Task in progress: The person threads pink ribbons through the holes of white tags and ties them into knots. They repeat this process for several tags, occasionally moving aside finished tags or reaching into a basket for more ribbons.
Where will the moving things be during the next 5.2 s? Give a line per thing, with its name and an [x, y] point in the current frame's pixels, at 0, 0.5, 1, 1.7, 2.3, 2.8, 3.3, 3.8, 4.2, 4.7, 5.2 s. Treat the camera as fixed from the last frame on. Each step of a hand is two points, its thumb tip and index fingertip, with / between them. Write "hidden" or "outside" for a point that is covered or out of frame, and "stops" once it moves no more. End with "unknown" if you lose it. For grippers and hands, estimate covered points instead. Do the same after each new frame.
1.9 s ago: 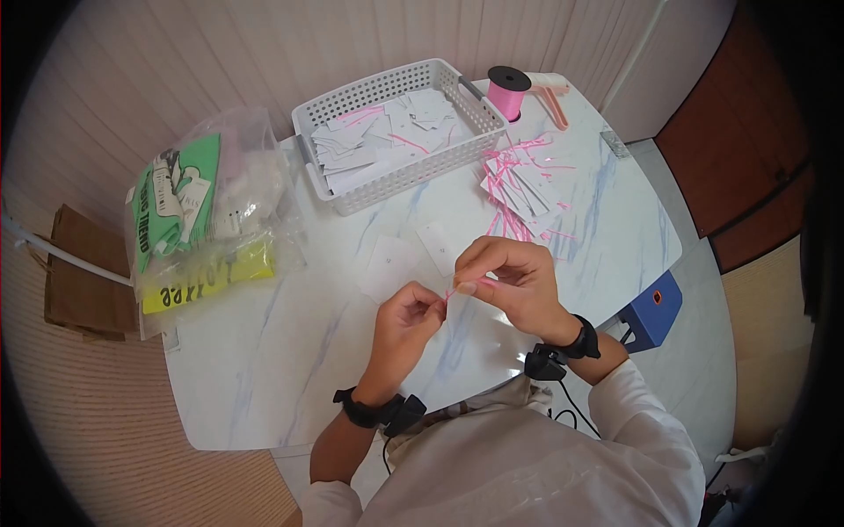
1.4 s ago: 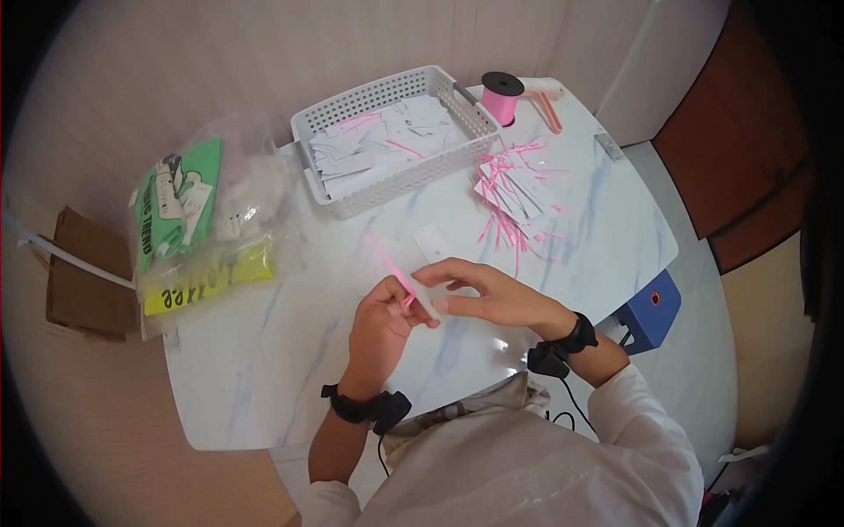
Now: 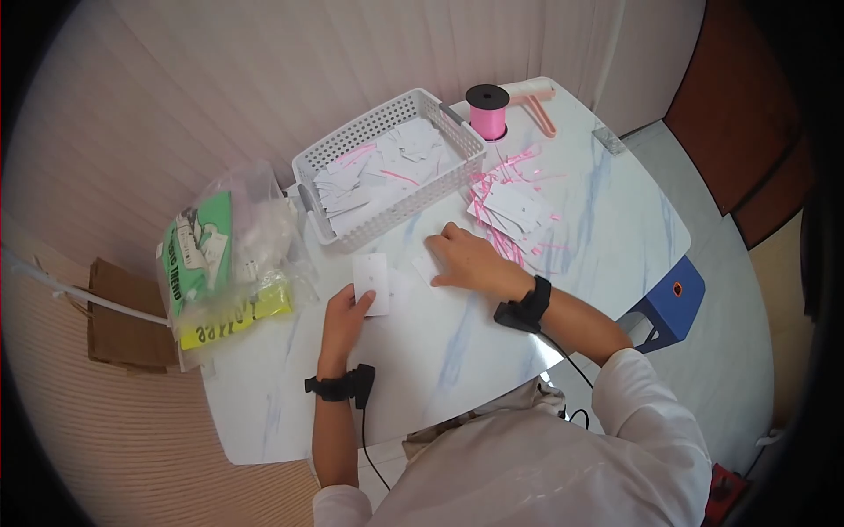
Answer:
white paper tag: [371, 283] [378, 286] [345, 280] [390, 294] [387, 296] [390, 296] [402, 300] [379, 307] [379, 304] [378, 302] [365, 308]
white paper tag: [426, 265] [440, 267] [432, 229] [390, 292] [387, 295] [388, 296] [400, 300] [374, 307] [372, 306] [369, 305] [359, 310]
pink ribbon piece: [400, 177] [400, 177] [400, 177] [400, 177] [400, 177] [400, 177] [400, 177] [400, 177] [397, 181] [369, 160] [393, 282]
left hand: [375, 295]/[375, 293] [374, 294]/[386, 284] [339, 291]/[350, 275] [385, 299]/[401, 288] [385, 302]/[394, 289] [386, 303]/[397, 292] [397, 307]/[409, 295] [361, 301]/[387, 292] unknown
right hand: [437, 283]/[435, 248] [443, 255]/[442, 246] [439, 198]/[438, 199] [393, 261]/[396, 257] [393, 265]/[387, 259] [394, 265]/[389, 262] [402, 275]/[406, 273] [372, 195]/[375, 194] [407, 187]/[416, 180] [367, 158]/[375, 161] [409, 292]/[414, 289]

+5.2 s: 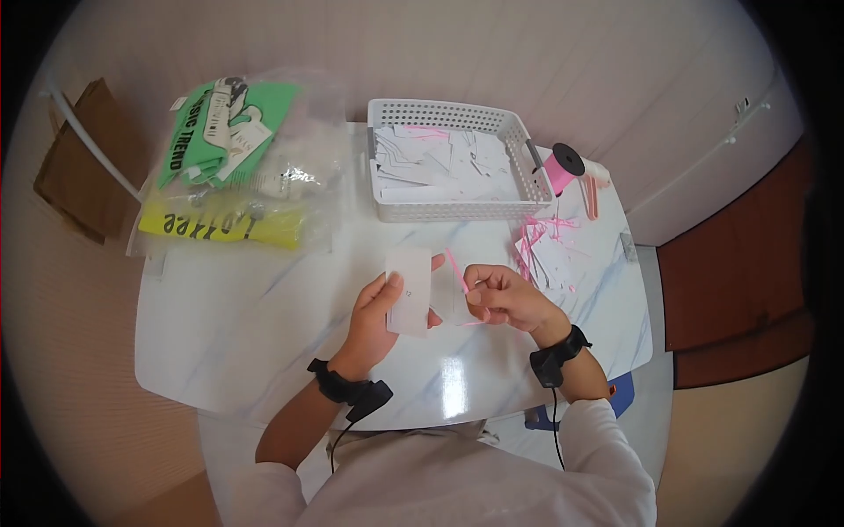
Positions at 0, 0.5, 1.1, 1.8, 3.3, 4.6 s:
white paper tag: [409, 291] [422, 298] [420, 299] [423, 304] [435, 317] [434, 307]
white paper tag: [410, 291] [424, 298] [422, 300] [425, 304] [437, 317] [435, 307]
pink ribbon piece: [462, 281] [467, 294] [462, 306] [463, 296] [476, 297] [470, 300]
left hand: [396, 272]/[425, 261] [411, 280]/[435, 276] [413, 283]/[439, 282] [414, 287]/[439, 285] [427, 299]/[452, 304] [432, 300]/[441, 300]
right hand: [470, 296]/[474, 296] [475, 301]/[477, 303] [471, 318]/[471, 321] [468, 306]/[469, 258] [478, 297]/[474, 288] [456, 295]/[466, 292]

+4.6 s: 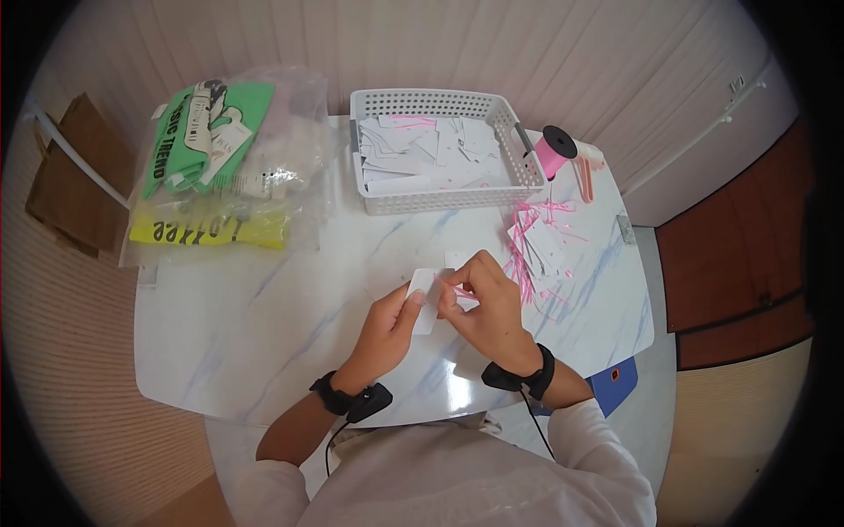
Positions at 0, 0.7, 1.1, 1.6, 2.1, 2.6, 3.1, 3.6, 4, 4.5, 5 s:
white paper tag: [423, 300] [422, 301] [421, 302] [417, 303] [424, 304] [441, 316] [432, 310] [419, 302] [431, 301] [437, 306] [431, 330]
white paper tag: [425, 300] [424, 301] [422, 302] [418, 303] [426, 304] [442, 316] [433, 310] [421, 302] [432, 301] [439, 306] [434, 330]
pink ribbon piece: [460, 292] [459, 294] [458, 295] [432, 279] [440, 291] [462, 272] [453, 256] [454, 261] [456, 250] [463, 244] [448, 273]
left hand: [421, 294]/[431, 294] [421, 296]/[429, 298] [420, 296]/[429, 292] [415, 291]/[428, 283] [420, 298]/[430, 281] [435, 310]/[448, 289] [423, 297]/[438, 281] [412, 288]/[424, 275] [423, 300]/[432, 285] [429, 305]/[436, 290] [430, 300]/[430, 295]
right hand: [445, 288]/[455, 284] [441, 286]/[452, 282] [442, 286]/[450, 281] [439, 284]/[441, 273] [448, 279]/[448, 264] [475, 232]/[464, 236] [488, 215]/[478, 219] [448, 276]/[436, 269] [456, 262]/[441, 263] [456, 266]/[446, 270] [441, 289]/[430, 274]

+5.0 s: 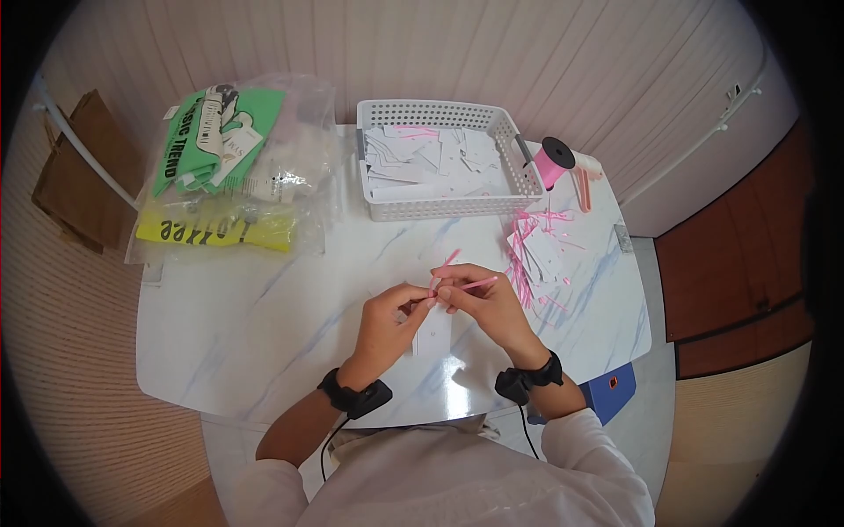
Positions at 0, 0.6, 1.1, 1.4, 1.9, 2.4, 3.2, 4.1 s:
white paper tag: [433, 331] [435, 326] [435, 335] [435, 332] [427, 332] [416, 335] [429, 329] hidden
white paper tag: [435, 331] [438, 326] [438, 335] [437, 332] [431, 332] [418, 335] [429, 329] hidden
pink ribbon piece: [450, 277] [423, 274] [430, 289] [444, 285] [415, 283] [424, 301] [440, 310] [450, 304]
left hand: [432, 302]/[432, 298] [421, 295]/[421, 292] [425, 304]/[424, 302] [426, 302]/[428, 306] [417, 289]/[419, 286] [420, 293]/[423, 283] [431, 313]/[441, 285] [432, 312]/[442, 303]
right hand: [442, 291]/[432, 276] [461, 284]/[481, 246] [434, 300]/[437, 294] [445, 289]/[441, 294] [437, 295]/[437, 296] [430, 313]/[430, 307] [455, 299]/[450, 294] [460, 304]/[466, 284]

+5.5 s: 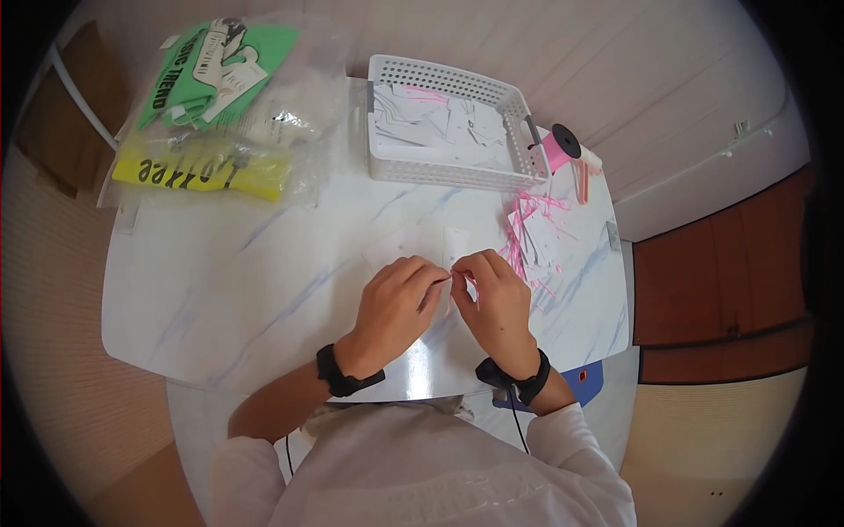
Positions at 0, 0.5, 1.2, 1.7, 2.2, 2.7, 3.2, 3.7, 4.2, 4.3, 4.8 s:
white paper tag: hidden [429, 311] [437, 283] [445, 283] [478, 279] [541, 238] stops
white paper tag: hidden [430, 311] [437, 283] [445, 283] [478, 279] [541, 238] stops
pink ribbon piece: [450, 275] [441, 275] [440, 270] [435, 295] [434, 272] [522, 200] stops
white paper tag: hidden [405, 241] [405, 241] [405, 241] [405, 241] [405, 241] [388, 237] [389, 238] [435, 264] [432, 264] [436, 269]
white paper tag: [456, 245] [456, 245] [456, 245] [456, 245] [456, 245] [456, 245] [456, 263] [474, 248] [450, 264] [447, 264] [447, 272]
left hand: [437, 285]/[441, 276] [434, 273]/[442, 268] [423, 265]/[426, 263] [429, 273]/[432, 269] [422, 259]/[432, 257] [397, 267]/[385, 233] [392, 251]/[384, 230] [391, 240]/[398, 232] [440, 270]/[444, 252] [437, 270]/[439, 251] [446, 265]/[449, 261]
right hand: [462, 274]/[464, 270] [456, 278]/[460, 271] [473, 280]/[477, 272] [465, 304]/[473, 299] [499, 286]/[496, 262] [468, 267]/[486, 232] [465, 262]/[474, 238] [491, 243]/[481, 228] [471, 253]/[475, 224] [472, 251]/[479, 219] [465, 257]/[461, 234]

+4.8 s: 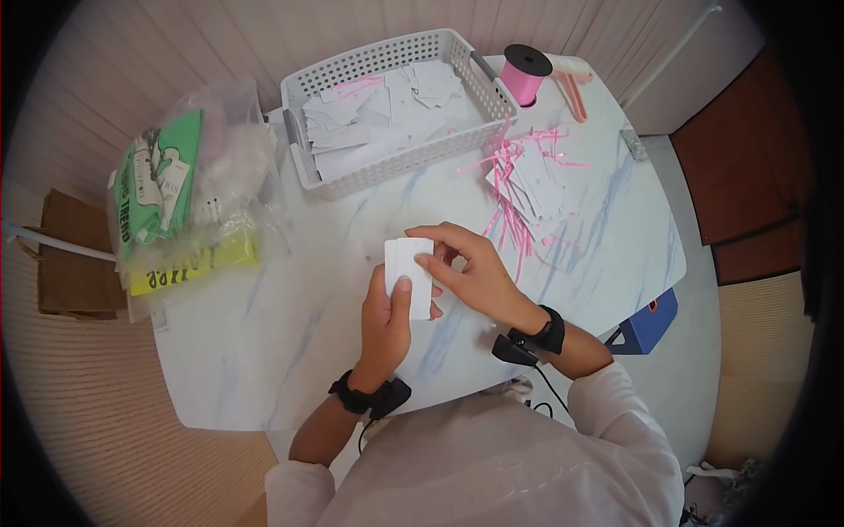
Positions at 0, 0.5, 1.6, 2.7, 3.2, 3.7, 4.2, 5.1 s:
white paper tag: [404, 278] [416, 285] [418, 286] [406, 294] [350, 277] [368, 275] [350, 291] [396, 293]
white paper tag: [414, 278] [420, 285] [423, 286] [409, 294] [352, 276] [369, 275] [354, 290] [399, 291]
pink ribbon piece: [359, 86] [359, 86] [359, 86] [359, 86] [356, 83] [345, 81] [420, 260] [442, 268]
left hand: [404, 276]/[414, 265] [407, 285]/[425, 276] [413, 287]/[426, 272] [395, 285]/[420, 275] [332, 273]/[361, 261] [347, 274]/[368, 258] [321, 289]/[359, 256] [380, 288]/[407, 263]
right hand: [423, 260]/[411, 235] [430, 252]/[416, 246] [435, 251]/[417, 247] [415, 267]/[413, 265] [367, 88]/[364, 82] [339, 81]/[342, 84] [427, 277]/[420, 280] [441, 288]/[417, 248]

